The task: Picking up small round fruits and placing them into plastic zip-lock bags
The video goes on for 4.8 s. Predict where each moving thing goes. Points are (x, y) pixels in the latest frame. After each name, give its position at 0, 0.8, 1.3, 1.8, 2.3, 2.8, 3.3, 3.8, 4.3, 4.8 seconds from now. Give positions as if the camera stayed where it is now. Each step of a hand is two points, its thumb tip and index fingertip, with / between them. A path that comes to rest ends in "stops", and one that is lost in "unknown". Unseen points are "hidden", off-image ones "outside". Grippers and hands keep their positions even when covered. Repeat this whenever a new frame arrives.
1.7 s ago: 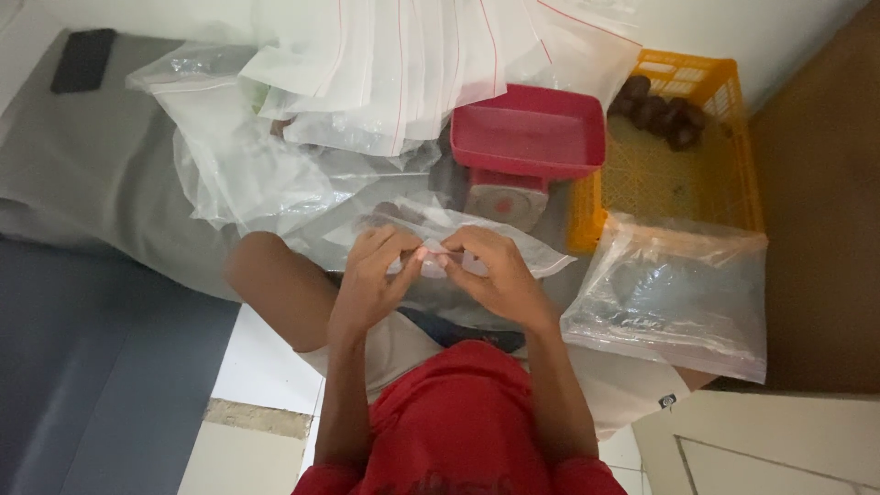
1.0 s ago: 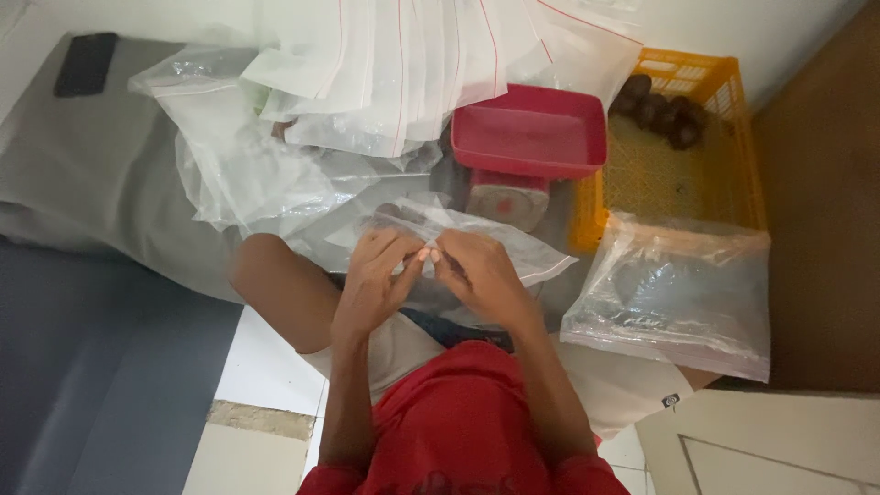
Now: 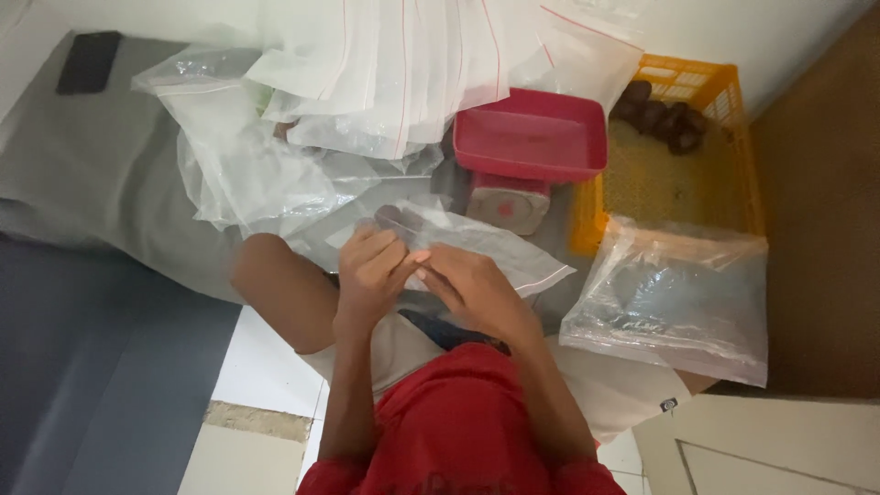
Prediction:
clear zip-lock bag with dark fruits: (451, 238) (445, 250) (440, 252) (440, 248) (438, 245) (435, 242) (432, 249) (433, 251) (434, 252) (426, 246)
left hand: (432, 253)/(398, 273) (402, 304)/(386, 283) (358, 291)/(355, 283) (369, 247)/(365, 247) (366, 247)/(393, 235) (333, 237)/(360, 231) (328, 237)/(352, 238) (335, 234)/(359, 237) (350, 239)/(371, 235) (380, 254)/(384, 232)
right hand: (418, 267)/(426, 280) (400, 293)/(401, 285) (382, 295)/(382, 293) (390, 287)/(395, 287) (390, 276)/(395, 270) (383, 256)/(388, 263) (388, 265)/(392, 277) (395, 279)/(401, 286) (408, 292)/(415, 295) (413, 288)/(426, 272)

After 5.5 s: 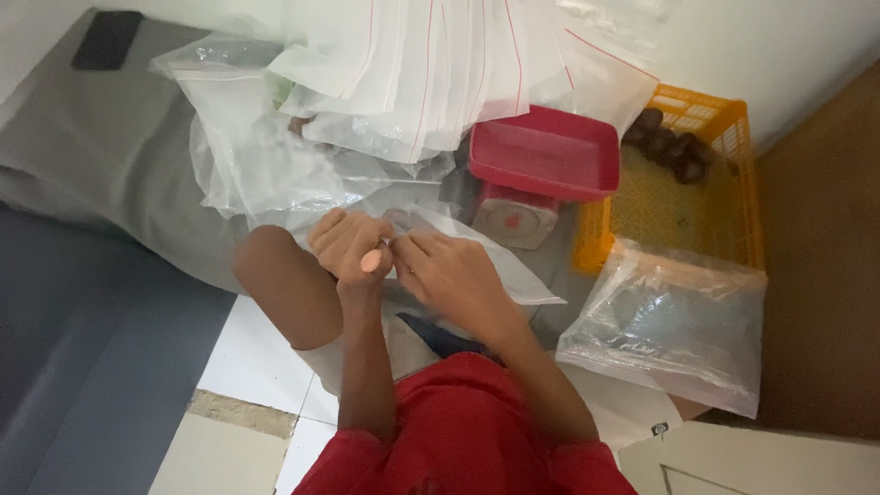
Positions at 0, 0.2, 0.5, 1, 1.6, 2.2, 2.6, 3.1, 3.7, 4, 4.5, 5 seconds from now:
clear zip-lock bag with dark fruits: (440, 234) (439, 238) (434, 247) (438, 254) (437, 256) (436, 256) (427, 251) (442, 242) (443, 254) (444, 256) (441, 256) (435, 257)
left hand: (383, 265)/(385, 243) (365, 268)/(373, 241) (365, 260)/(369, 243) (375, 253)/(379, 243) (378, 251)/(383, 242) (366, 238)/(384, 241) (271, 221)/(335, 212) (407, 287)/(419, 250) (402, 277)/(403, 265) (400, 270)/(403, 264) (391, 260)/(398, 261) (373, 253)/(383, 252)
right hand: (401, 263)/(402, 252) (400, 273)/(397, 257) (392, 277)/(391, 269) (408, 285)/(415, 289) (414, 286)/(418, 292) (425, 294)/(434, 305) (426, 282)/(433, 285) (423, 275)/(427, 269) (423, 286)/(429, 295) (426, 293)/(429, 298) (431, 297)/(441, 311) (435, 313)/(442, 314)

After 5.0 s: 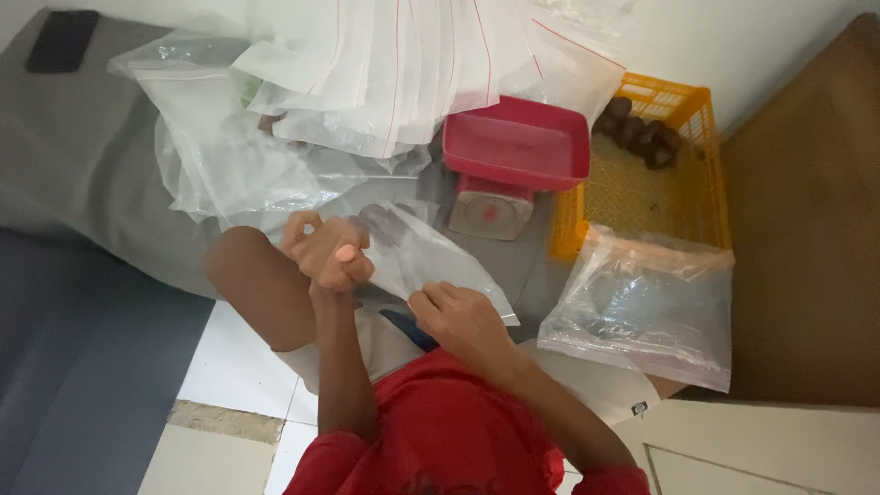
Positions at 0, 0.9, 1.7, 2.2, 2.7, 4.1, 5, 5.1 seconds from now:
clear zip-lock bag with dark fruits: (413, 254) (386, 242) (388, 231) (395, 237) (402, 239) (403, 248) stops
left hand: (348, 252)/(360, 251) (328, 307)/(340, 218) (402, 272)/(390, 260) (397, 246)/(384, 258) (400, 248)/(388, 258) (378, 242)/(374, 258) (370, 236)/(369, 251) (368, 236)/(369, 252)
right hand: (415, 310)/(421, 311) (421, 263)/(429, 269) (415, 263)/(412, 265) (410, 286)/(413, 281) (420, 295)/(428, 296) (443, 319)/(452, 317) (466, 324)/(473, 325) (467, 327)/(474, 328)

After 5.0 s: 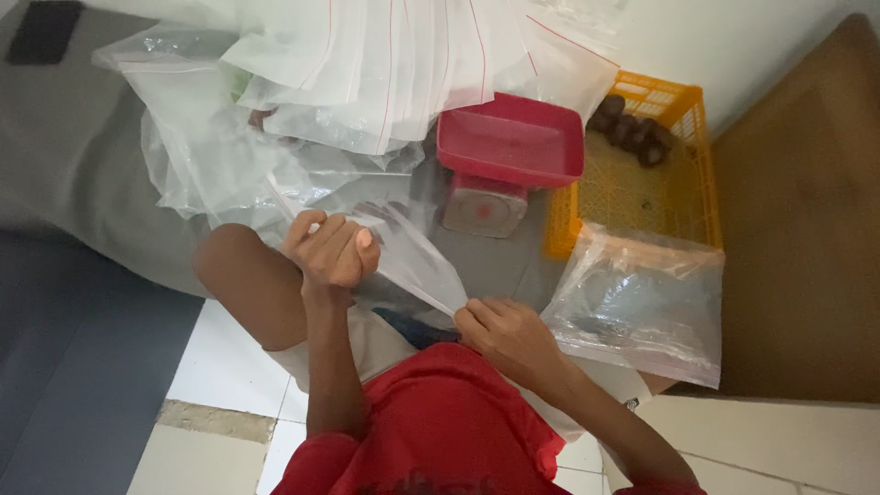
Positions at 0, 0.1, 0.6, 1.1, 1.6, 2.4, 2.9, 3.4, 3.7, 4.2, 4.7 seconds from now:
clear zip-lock bag with dark fruits: (393, 252) (394, 251) (394, 253) (379, 248) (366, 222) (588, 272) (677, 178) (742, 108) (714, 132) (697, 146) (704, 259)
left hand: (360, 235)/(359, 250) (358, 235)/(359, 251) (355, 234)/(355, 254) (323, 255)/(339, 241) (323, 223)/(263, 198) (426, 146)/(451, 147) unknown
right hand: (458, 324)/(465, 324) (459, 326)/(466, 327) (466, 335)/(473, 334) (486, 290)/(477, 277) (464, 220)/(454, 213) outside/(852, 212) unknown

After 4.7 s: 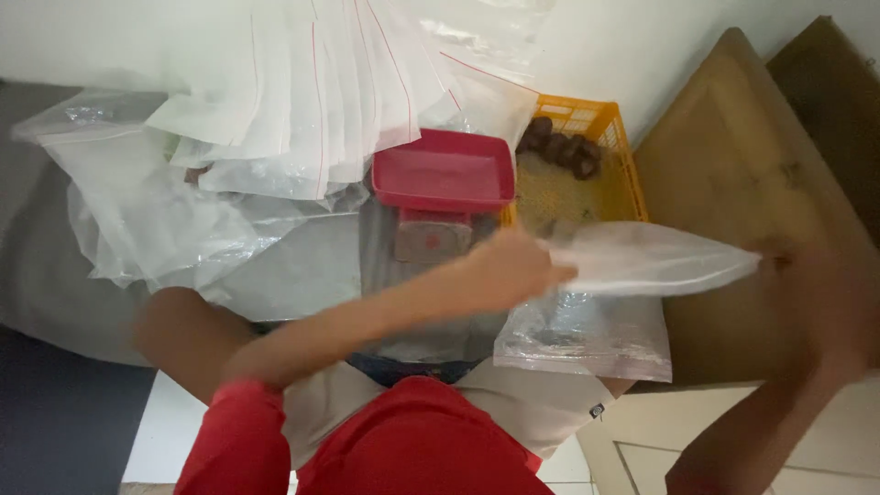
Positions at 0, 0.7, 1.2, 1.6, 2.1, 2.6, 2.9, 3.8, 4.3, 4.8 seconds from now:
clear zip-lock bag with dark fruits: (639, 261) (577, 297) (573, 298) (579, 285) stops
empty clear zip-lock bag: (296, 268) (296, 268) (296, 268) (272, 266) (268, 275) (304, 283) (316, 286) (363, 324) (330, 267) (262, 232)
left hand: (529, 276)/(554, 276) (483, 340)/(489, 337) (333, 306)/(327, 266) (318, 290)/(323, 281) (332, 293)/(334, 288) (308, 244)/(301, 238) (308, 244)/(301, 232) (325, 277)/(321, 262) (210, 229)/(216, 223) (153, 234)/(114, 211)
right hand: (771, 262)/(748, 250) (557, 258)/(574, 237) (554, 261)/(564, 237) (408, 330)/(419, 316) (336, 271)/(339, 282) (364, 300)/(367, 304) (373, 317)/(374, 315) (458, 357)/(449, 346) (454, 325)/(475, 286) (531, 267)/(527, 251)

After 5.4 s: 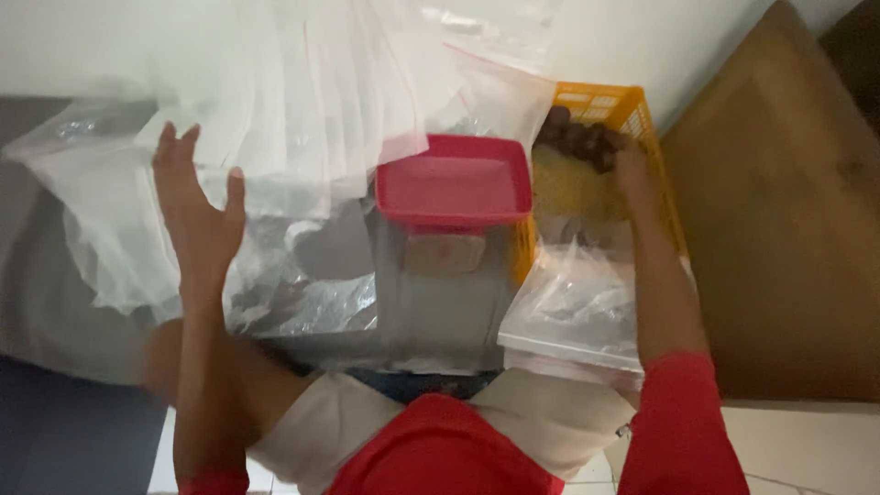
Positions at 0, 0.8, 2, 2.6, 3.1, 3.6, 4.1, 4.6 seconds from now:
small round dark brown fruit: hidden hidden (506, 125) (435, 155) (430, 186) hidden hidden hidden
left hand: (231, 169)/(195, 129) (358, 125)/(345, 76) (447, 172)/(440, 110) (440, 181)/(441, 140) (422, 196)/(434, 172) (422, 181)/(425, 172) (413, 165)/(415, 167) (413, 175)/(412, 165)
right hand: (614, 154)/(606, 133) (588, 132)/(602, 141) (514, 152)/(525, 103) (445, 175)/(451, 139) (538, 118)/(547, 106) (588, 140)/(599, 131) (604, 146)/(607, 141) (598, 146)/(598, 134)

